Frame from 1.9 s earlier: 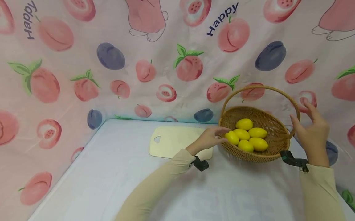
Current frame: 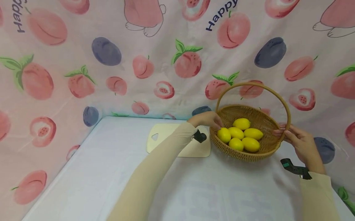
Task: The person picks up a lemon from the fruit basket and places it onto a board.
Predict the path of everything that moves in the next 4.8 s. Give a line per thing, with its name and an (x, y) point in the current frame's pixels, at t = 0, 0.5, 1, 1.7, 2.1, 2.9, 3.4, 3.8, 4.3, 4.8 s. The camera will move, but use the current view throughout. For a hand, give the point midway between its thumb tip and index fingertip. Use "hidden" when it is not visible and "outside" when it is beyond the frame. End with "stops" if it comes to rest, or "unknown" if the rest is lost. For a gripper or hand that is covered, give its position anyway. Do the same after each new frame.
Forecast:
left hand: (222, 128) (232, 122) (229, 125) (248, 133) (243, 136) (241, 144) (240, 148) (238, 143) (241, 144) (244, 136)

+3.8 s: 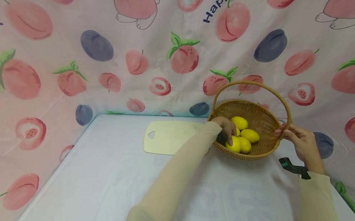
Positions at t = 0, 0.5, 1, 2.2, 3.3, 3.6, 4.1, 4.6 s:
yellow lemon: (233, 144) (234, 144) (238, 137) (189, 116) (185, 123) (185, 124) (186, 128) (187, 127)
left hand: (236, 141) (239, 141) (242, 133) (190, 114) (185, 122) (185, 122) (189, 116) (191, 124)

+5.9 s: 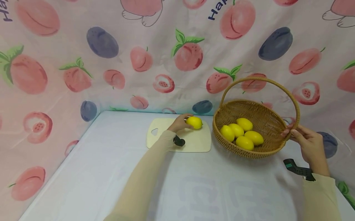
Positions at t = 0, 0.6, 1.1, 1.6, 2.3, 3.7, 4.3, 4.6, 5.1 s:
wicker basket with handle: (252, 128) (252, 128) (253, 133) (254, 135) stops
yellow lemon: (227, 133) (227, 133) (227, 133) (227, 133) (227, 133) (227, 133) (227, 133) (227, 133) (233, 146)
left hand: (194, 121) (213, 114) (218, 124) (219, 127) (208, 119) (239, 133) (244, 138) (243, 142) (239, 147)
right hand: (289, 129) (288, 128) (290, 131) (296, 130) (296, 136) stops

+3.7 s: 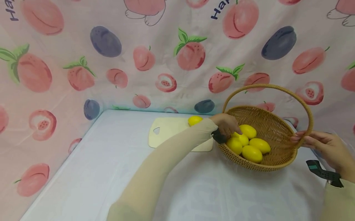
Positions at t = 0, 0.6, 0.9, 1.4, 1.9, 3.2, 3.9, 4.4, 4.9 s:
yellow lemon: (234, 145) (234, 145) (234, 145) (235, 145) (234, 144) (242, 147) hidden hidden hidden
left hand: (241, 132) (246, 138) (245, 142) (241, 147) (243, 143) (248, 149) unknown

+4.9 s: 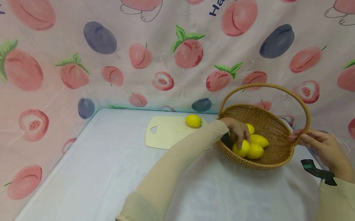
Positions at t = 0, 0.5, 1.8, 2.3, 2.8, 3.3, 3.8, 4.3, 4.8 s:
yellow lemon: hidden (253, 140) (247, 112) (227, 110) (201, 104) (185, 108) (176, 114) (176, 119) (174, 119)
right hand: (295, 135) (295, 135) (295, 135) (294, 136) (292, 138) stops

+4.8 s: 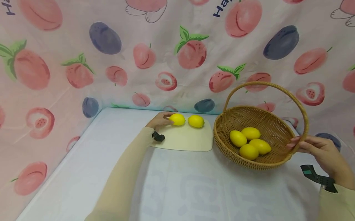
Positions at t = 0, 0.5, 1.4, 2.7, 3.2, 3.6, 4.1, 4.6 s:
yellow lemon: (177, 120) (179, 119) (178, 122) (169, 128) (171, 126) (177, 121) (178, 118) (177, 117)
right hand: (294, 142) (294, 142) (296, 139) (300, 133) stops

